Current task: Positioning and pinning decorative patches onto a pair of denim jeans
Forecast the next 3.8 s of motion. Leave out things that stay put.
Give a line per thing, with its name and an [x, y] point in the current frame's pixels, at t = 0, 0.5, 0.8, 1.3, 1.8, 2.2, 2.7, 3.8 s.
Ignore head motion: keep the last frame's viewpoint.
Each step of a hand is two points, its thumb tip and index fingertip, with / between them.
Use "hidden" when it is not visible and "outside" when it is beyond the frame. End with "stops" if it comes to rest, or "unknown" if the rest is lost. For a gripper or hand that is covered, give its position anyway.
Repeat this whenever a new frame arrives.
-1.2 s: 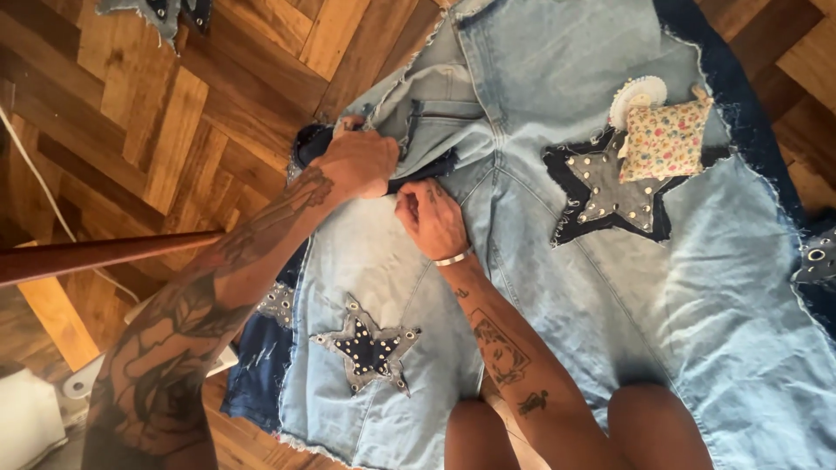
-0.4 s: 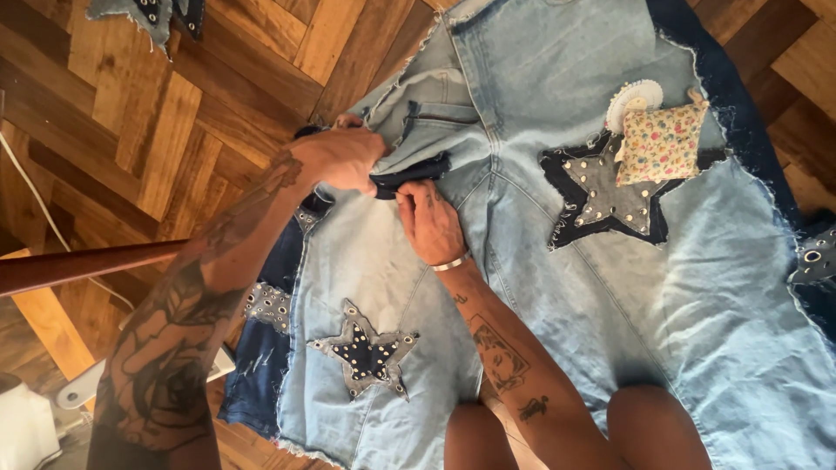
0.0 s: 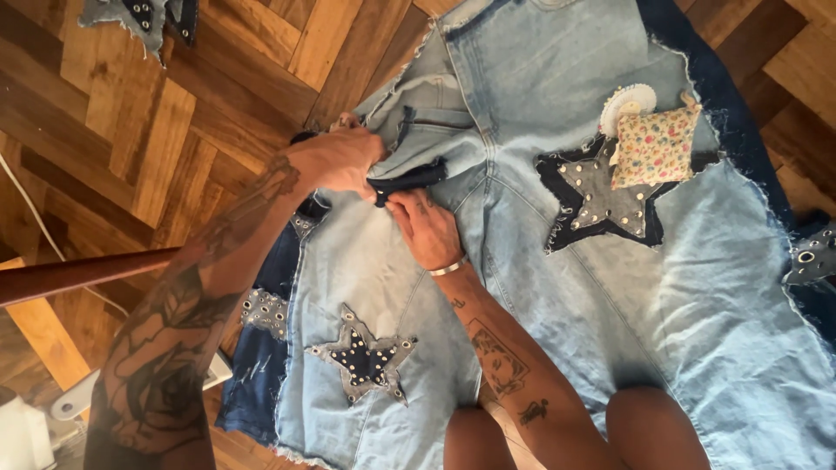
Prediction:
light blue patched denim jeans: [491, 225] [492, 219] [496, 215] [483, 211] [484, 203] [479, 197] [484, 202] [480, 206]
left hand: [376, 206]/[365, 171] [338, 31]/outside [347, 92]/[350, 53] [341, 90]/[336, 51] [342, 87]/[330, 40] [339, 82]/[328, 39] outside [461, 46]/[465, 10]
right hand: [389, 203]/[389, 196] [383, 205]/[390, 194] [392, 211]/[390, 201] [406, 71]/[387, 43] outside outside outside outside

